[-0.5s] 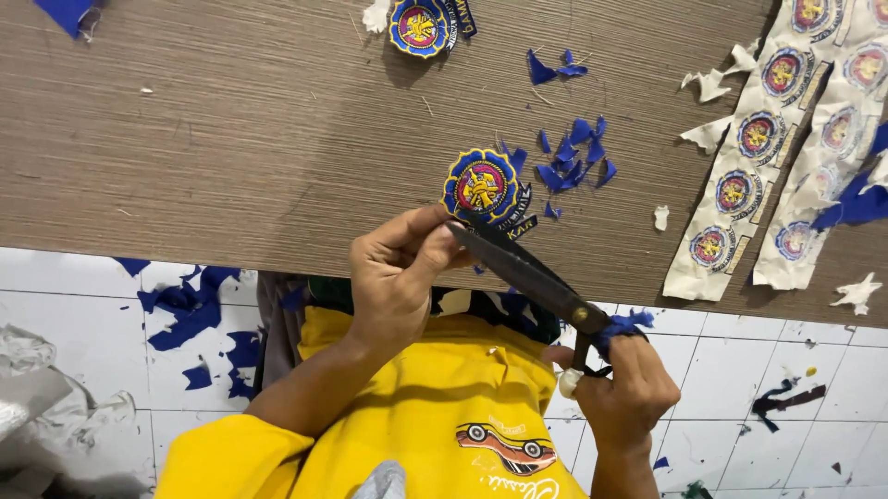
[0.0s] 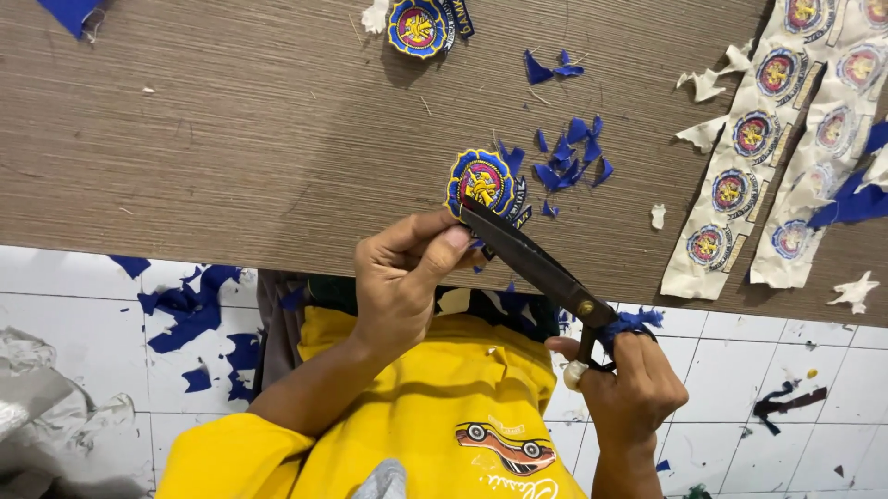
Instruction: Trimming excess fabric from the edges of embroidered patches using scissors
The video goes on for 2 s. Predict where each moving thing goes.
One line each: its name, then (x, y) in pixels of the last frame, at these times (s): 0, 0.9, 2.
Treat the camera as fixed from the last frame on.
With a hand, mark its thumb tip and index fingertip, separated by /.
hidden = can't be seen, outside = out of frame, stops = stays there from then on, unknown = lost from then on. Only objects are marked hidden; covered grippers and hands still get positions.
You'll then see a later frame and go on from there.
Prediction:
large black scissors: (558, 286) (624, 265) (627, 266)
left hand: (457, 237)/(463, 219) (452, 215)/(457, 201) (690, 141)/(712, 106)
right hand: (548, 332)/(615, 370) (570, 339)/(578, 326) (578, 334)/(582, 324)

